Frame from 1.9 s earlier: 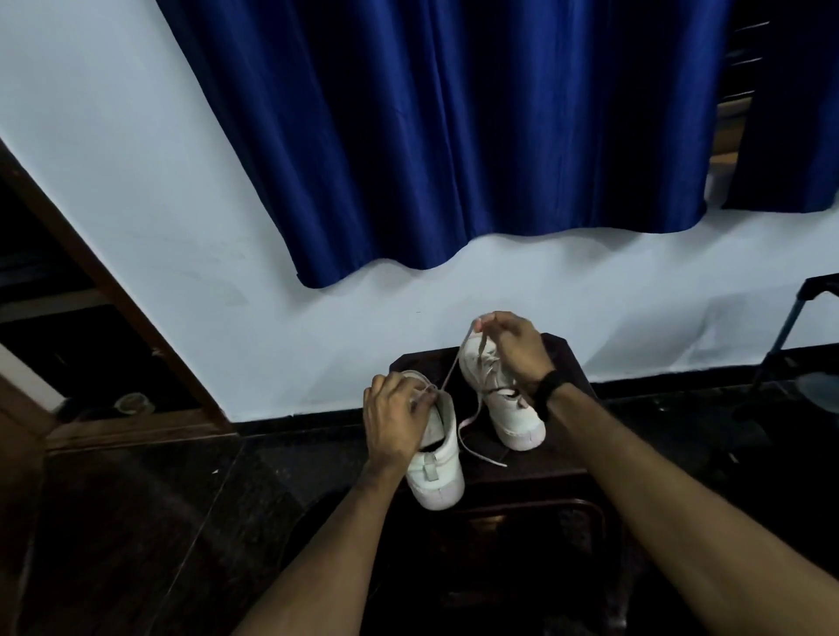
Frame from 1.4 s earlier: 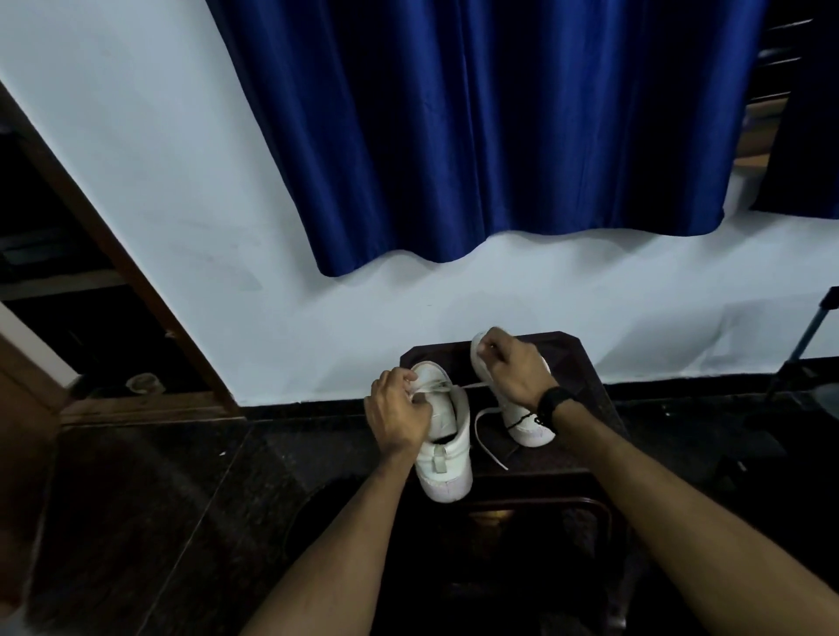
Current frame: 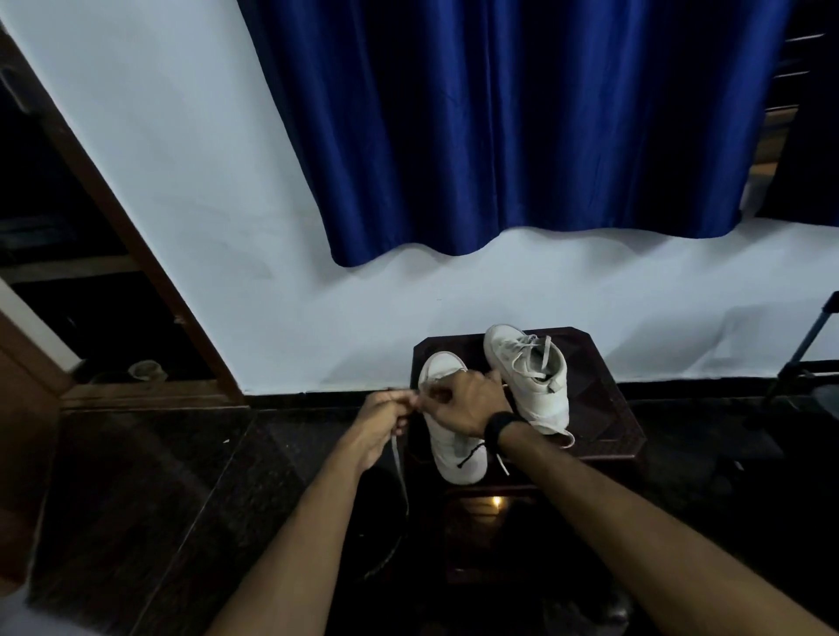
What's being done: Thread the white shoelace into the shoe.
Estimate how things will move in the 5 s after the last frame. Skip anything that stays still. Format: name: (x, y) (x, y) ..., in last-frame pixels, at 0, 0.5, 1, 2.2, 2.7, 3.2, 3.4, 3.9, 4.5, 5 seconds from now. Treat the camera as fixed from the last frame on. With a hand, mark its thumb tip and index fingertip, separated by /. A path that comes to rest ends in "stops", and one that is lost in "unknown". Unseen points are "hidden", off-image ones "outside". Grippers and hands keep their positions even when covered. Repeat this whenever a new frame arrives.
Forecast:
white shoelace: (409, 404) (410, 397) (401, 373) (448, 354) (453, 364) (464, 376) (470, 378) stops
left hand: (411, 411)/(425, 399) (413, 403)/(419, 396) (401, 360)/(412, 350) (423, 343)/(421, 361) (446, 349)/(455, 366) (450, 376)/(451, 380) (460, 374)/(462, 373) (463, 380)/(465, 386) (456, 386)/(460, 389) (460, 387)/(463, 387)
right hand: (417, 391)/(431, 397) (427, 384)/(442, 388) (444, 391)/(454, 375) (484, 348)/(485, 365) (463, 370)/(480, 366) (491, 388)/(483, 391) (492, 394)/(480, 396) (485, 387)/(478, 391) (482, 383)/(477, 382) (481, 387)/(473, 388)

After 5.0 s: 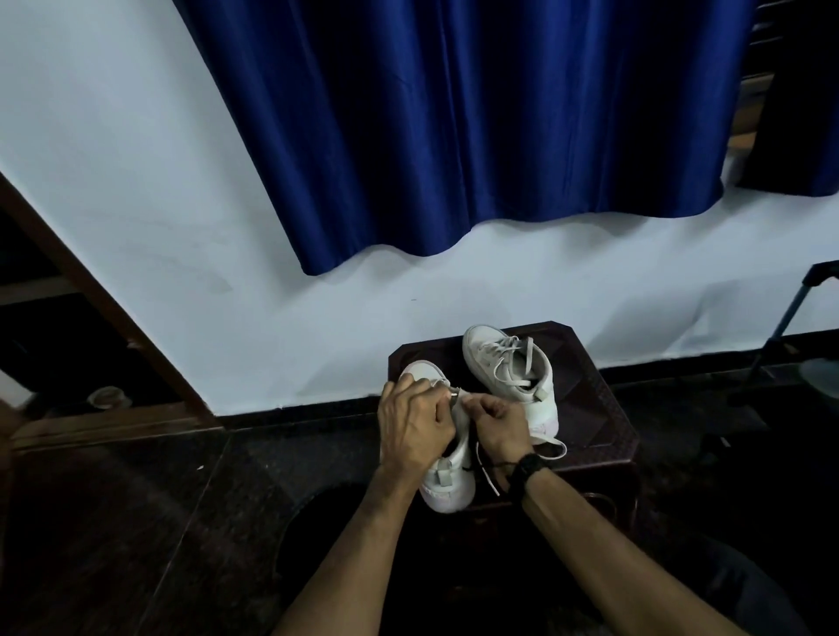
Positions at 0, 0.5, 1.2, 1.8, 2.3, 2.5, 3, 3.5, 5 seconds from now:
white shoelace: (456, 393) (451, 392) (448, 392) (454, 388) (468, 391) (468, 387) (482, 400) (488, 421) (472, 373)
left hand: (440, 403)/(442, 403) (438, 404)/(438, 415) (439, 409)/(432, 420) (442, 394)/(443, 400) (427, 409)/(428, 388) (419, 418)/(419, 384) (413, 414)/(411, 388) (414, 410)/(413, 391) (488, 320)/(511, 346)
right hand: (463, 400)/(454, 403) (460, 394)/(453, 398) (458, 394)/(457, 408) (469, 383)/(466, 386) (521, 372)/(529, 366) (532, 327)/(528, 347) (522, 380)/(545, 398) (535, 458)/(549, 478) (494, 243)/(473, 249)

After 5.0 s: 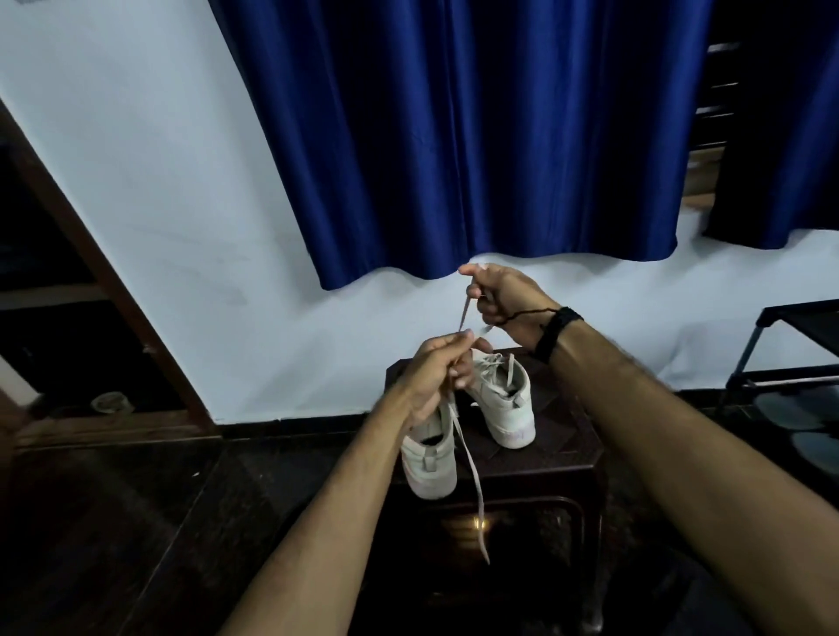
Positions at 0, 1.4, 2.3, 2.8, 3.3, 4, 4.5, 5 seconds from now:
white sneaker: (429, 439) (425, 435) (419, 431) (420, 430) (415, 432) stops
white shoelace: (455, 374) (408, 389) (448, 396) (446, 392) (370, 428) (384, 428) (381, 432) (383, 414)
left hand: (470, 330)/(488, 353) (392, 419)/(395, 410) (387, 420)/(390, 415) (391, 418)/(392, 410) (301, 432)/(311, 430) (382, 415)/(387, 414) (358, 429)/(357, 416) (345, 440)/(355, 435)
right hand: (478, 270)/(461, 273) (413, 387)/(405, 386) (404, 401)/(411, 404) (390, 400)/(407, 401) (385, 409)/(407, 409) (385, 420)/(403, 408) (389, 422)/(412, 392) (396, 432)/(438, 396)

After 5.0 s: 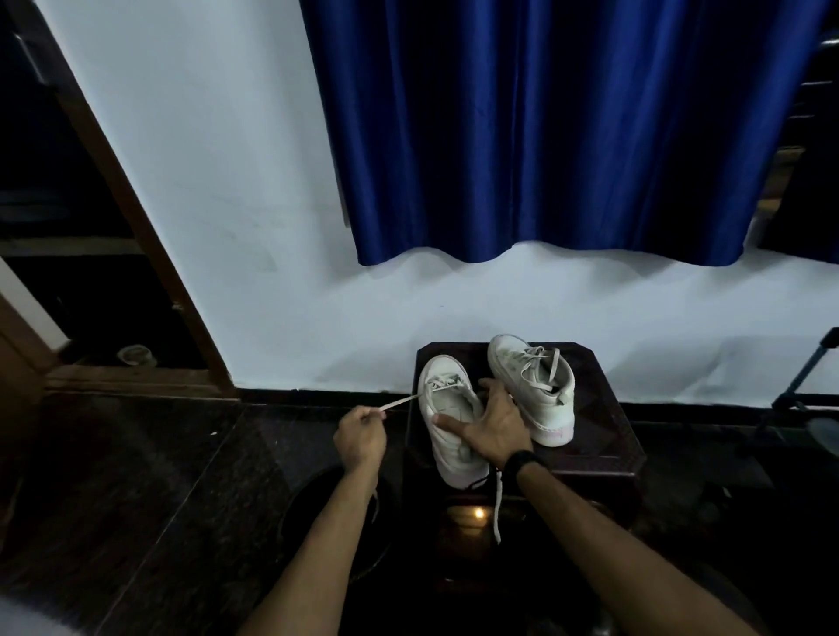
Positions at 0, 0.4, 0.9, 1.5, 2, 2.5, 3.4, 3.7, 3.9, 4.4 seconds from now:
white sneaker: (452, 421) (457, 422) (463, 421) (466, 431) (462, 419) (464, 422) (466, 421) (464, 421) (466, 409) (471, 418)
white shoelace: (417, 396) (452, 386) (473, 384) (457, 395) (457, 387) (461, 385) (462, 381) (459, 385) (461, 375) (500, 342)
left hand: (376, 418)/(387, 415) (425, 390)/(426, 404) (442, 401)/(434, 399) (449, 415)/(437, 412) (432, 411)/(433, 410) (445, 394)/(434, 372) (443, 388)/(441, 380) (443, 391)/(437, 398) (439, 386)/(429, 396) (480, 330)/(478, 344)
right hand: (434, 417)/(478, 384) (482, 390)/(485, 418) (521, 360)/(509, 368) (470, 407)/(490, 381) (485, 403)/(486, 396) (474, 388)/(471, 373) (477, 391)/(488, 387) (482, 382)/(494, 374) (488, 379)/(498, 376) (501, 297)/(493, 308)

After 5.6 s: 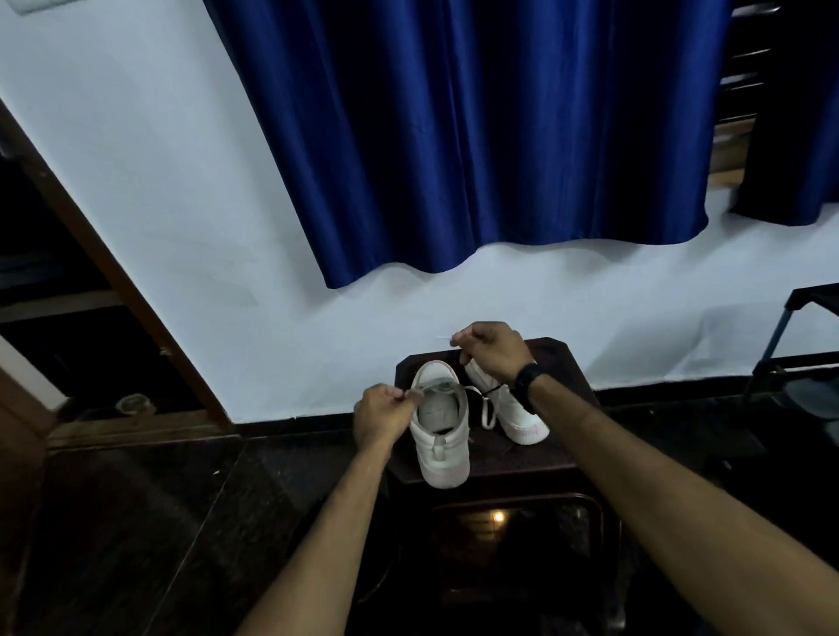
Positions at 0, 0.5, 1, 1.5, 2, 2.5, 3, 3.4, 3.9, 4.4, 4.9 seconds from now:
white shoelace: (469, 387) (417, 389) (425, 397) (437, 393) (383, 421) (394, 405) (395, 432) (400, 403) (399, 453) (396, 416) (355, 403)
left hand: (419, 385)/(408, 406) (406, 405)/(407, 403) (407, 406)/(406, 402) (406, 400)/(403, 400) (310, 425)/(317, 434) (381, 415)/(390, 419) (368, 461)/(373, 455) (396, 408)/(399, 416) (396, 418)/(405, 429) (394, 405)/(391, 412) (349, 369)/(353, 376)
right hand: (459, 334)/(452, 347) (422, 388)/(421, 394) (419, 394)/(423, 397) (412, 390)/(426, 400) (414, 395)/(429, 396) (415, 398)/(432, 402) (414, 400)/(433, 390) (436, 405)/(446, 387) (440, 406)/(446, 388) (442, 409)/(446, 389) (401, 388)/(404, 389)

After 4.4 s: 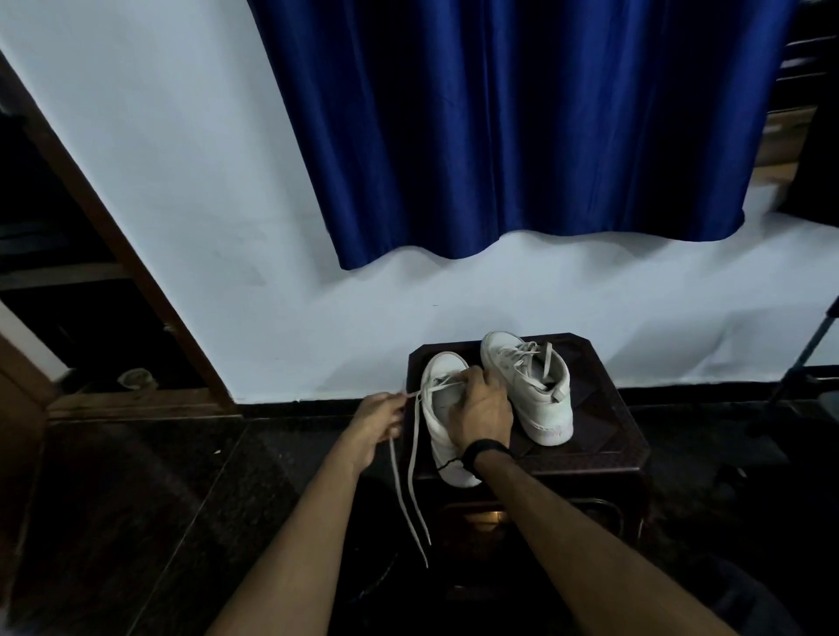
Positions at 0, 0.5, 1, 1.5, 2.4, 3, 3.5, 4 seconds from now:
white shoelace: (412, 409) (372, 394) (414, 391) (458, 380) (463, 380) (459, 379) (469, 383) (474, 387)
left hand: (410, 397)/(407, 405) (366, 358)/(371, 365) (359, 380)/(364, 382) (455, 373)/(465, 400) (448, 394)/(450, 391) (441, 376)/(440, 383) (463, 385)/(463, 389) (463, 386)/(464, 391)
right hand: (461, 403)/(465, 383) (422, 381)/(423, 382) (466, 376)/(464, 397) (481, 372)/(475, 368) (482, 382)/(477, 391) (487, 399)/(483, 398) (485, 395)/(484, 393) (479, 395)/(476, 384)

